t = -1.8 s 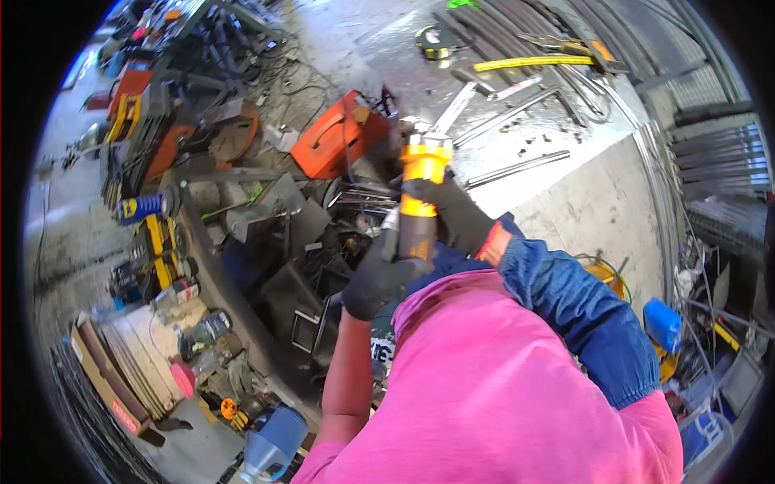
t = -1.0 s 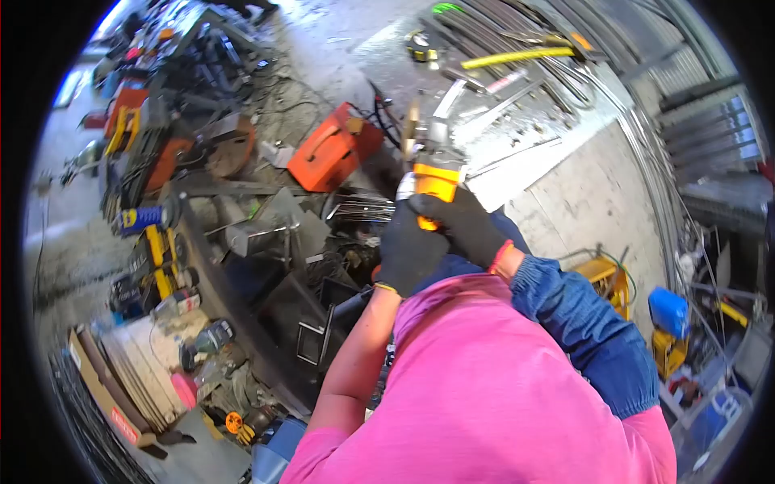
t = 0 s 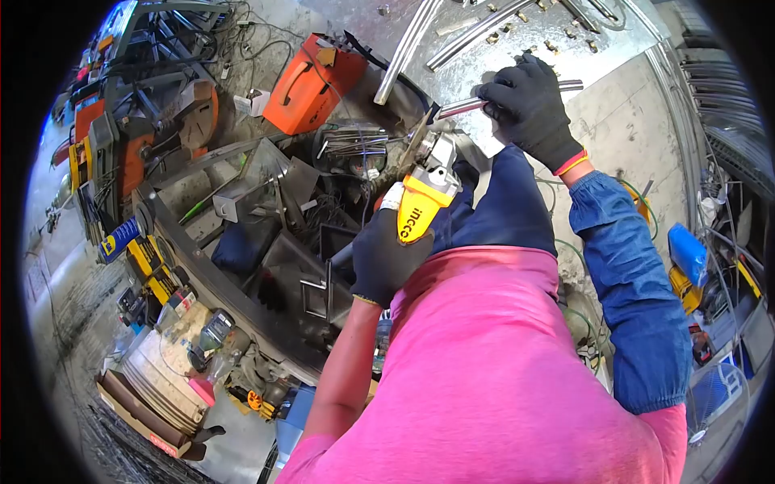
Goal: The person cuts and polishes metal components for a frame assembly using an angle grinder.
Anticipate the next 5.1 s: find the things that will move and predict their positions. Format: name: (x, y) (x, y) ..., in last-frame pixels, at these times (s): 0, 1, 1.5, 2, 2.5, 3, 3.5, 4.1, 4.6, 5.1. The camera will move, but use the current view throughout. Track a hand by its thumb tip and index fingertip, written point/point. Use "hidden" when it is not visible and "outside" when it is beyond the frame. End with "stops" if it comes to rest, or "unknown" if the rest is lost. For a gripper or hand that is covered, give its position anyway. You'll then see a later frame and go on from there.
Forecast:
yellow angle grinder: (423, 200) (430, 196) (432, 198) (434, 196) (434, 198) (434, 196) stops
left hand: (428, 231)/(398, 190) (437, 229)/(409, 193) (441, 230)/(410, 185) (444, 228)/(412, 188) (441, 233)/(409, 193) (441, 232)/(409, 188) (441, 230)/(412, 185) (442, 233)/(406, 187) (442, 233)/(408, 186) (442, 230)/(414, 198)

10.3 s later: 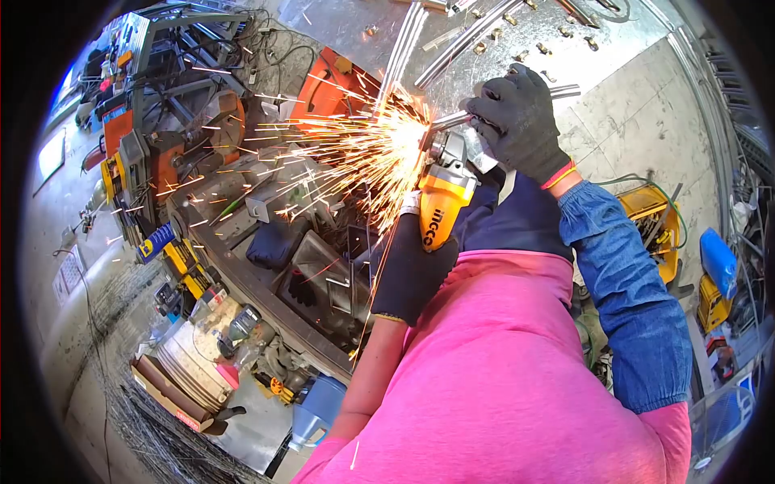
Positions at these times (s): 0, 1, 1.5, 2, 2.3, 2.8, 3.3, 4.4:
yellow angle grinder: (442, 201) (391, 234) (401, 236) (407, 225) (407, 224) (386, 227) (351, 216) (378, 194)
shiny steel tube: (505, 103) (501, 114) (503, 114) (504, 115) (506, 115) (509, 109) (477, 86) (470, 104)
left hand: (449, 236)/(423, 212) (408, 264)/(376, 233) (415, 265)/(381, 232) (418, 256)/(387, 220) (418, 255)/(387, 218) (401, 259)/(377, 225) (364, 254)/(353, 223) (379, 219)/(377, 173)
right hand: (478, 122)/(472, 107) (488, 125)/(473, 110) (488, 124)/(475, 110) (488, 123)/(473, 111) (489, 123)/(475, 111) (497, 118)/(483, 106) (473, 101)/(458, 97) (478, 115)/(464, 107)

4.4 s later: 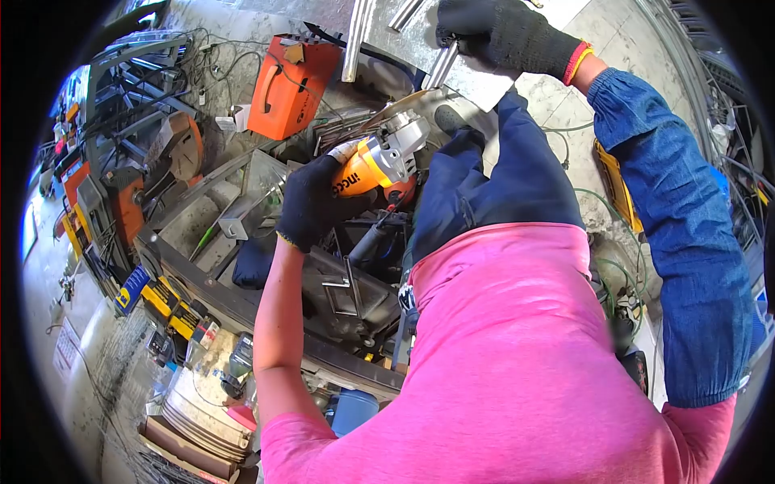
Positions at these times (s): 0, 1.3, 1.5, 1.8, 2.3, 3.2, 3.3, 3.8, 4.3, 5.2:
left hand: (370, 196)/(357, 143) (352, 196)/(345, 143) (346, 200)/(342, 144) (346, 191)/(342, 138) (348, 189)/(343, 136) (354, 195)/(343, 139) (354, 194)/(343, 139) (356, 196)/(343, 140) stops
right hand: (468, 48)/(451, 41) (469, 54)/(447, 45) (463, 54)/(440, 47) (462, 54)/(441, 47) (459, 53)/(440, 46) stops

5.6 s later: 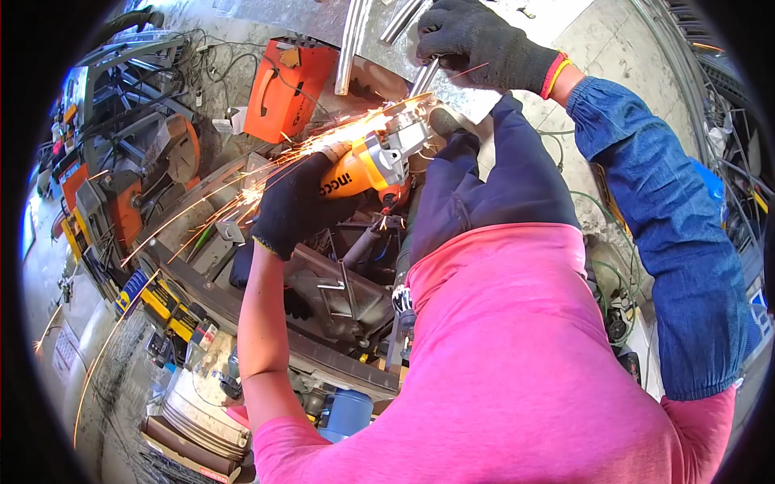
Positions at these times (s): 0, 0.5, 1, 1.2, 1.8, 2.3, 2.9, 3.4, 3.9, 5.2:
yellow angle grinder: (357, 167) (358, 167) (360, 166) (346, 175) (343, 204) (310, 208) (297, 234) (299, 241) (294, 228) (445, 102)
shiny steel tube: (442, 47) (442, 47) (439, 48) (442, 48) (440, 40) (452, 32) (316, 23) (291, 39) (502, 39) (493, 37)
left hand: (358, 199)/(344, 145) (356, 200)/(342, 147) (358, 198)/(350, 144) (348, 205)/(338, 152) (357, 237)/(337, 192) (335, 229)/(318, 207) (323, 245)/(309, 230) (328, 247)/(315, 238) (333, 243)/(316, 233) (477, 147)/(460, 118)
right hand: (450, 68)/(430, 59) (448, 69)/(429, 62) (448, 68)/(426, 58) (449, 68)/(429, 58) (443, 66)/(422, 57) (452, 58)/(424, 55) (299, 36)/(279, 0) (277, 35)/(258, 13) (550, 41)/(537, 43) (551, 68)/(530, 62)

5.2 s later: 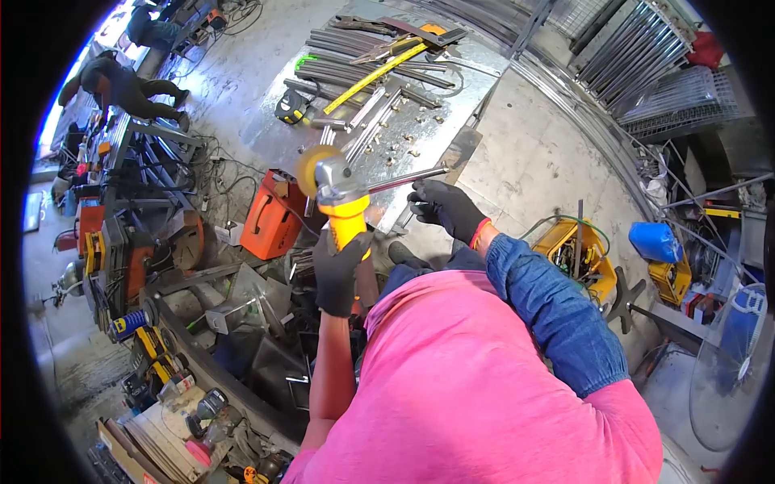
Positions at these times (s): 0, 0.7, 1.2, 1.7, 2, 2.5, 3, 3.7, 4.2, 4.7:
yellow angle grinder: (346, 215) (496, 195) (496, 203) (492, 210) (493, 206) (478, 217) (472, 221) stops
left hand: (363, 237)/(356, 224) (432, 191)/(419, 171) (415, 190)/(402, 170) (416, 197)/(407, 183) (417, 196)/(409, 181) (415, 189)/(415, 170) (413, 193)/(407, 184) (413, 193)/(408, 182) (414, 194)/(412, 179) (411, 193)/(413, 176)
right hand: (423, 187)/(414, 187) (489, 195)/(474, 195) (488, 210)/(481, 207) (486, 215)/(476, 213) (484, 212)/(479, 209) (471, 224)/(466, 220) (465, 230)/(460, 230) (457, 241)/(457, 234) stops

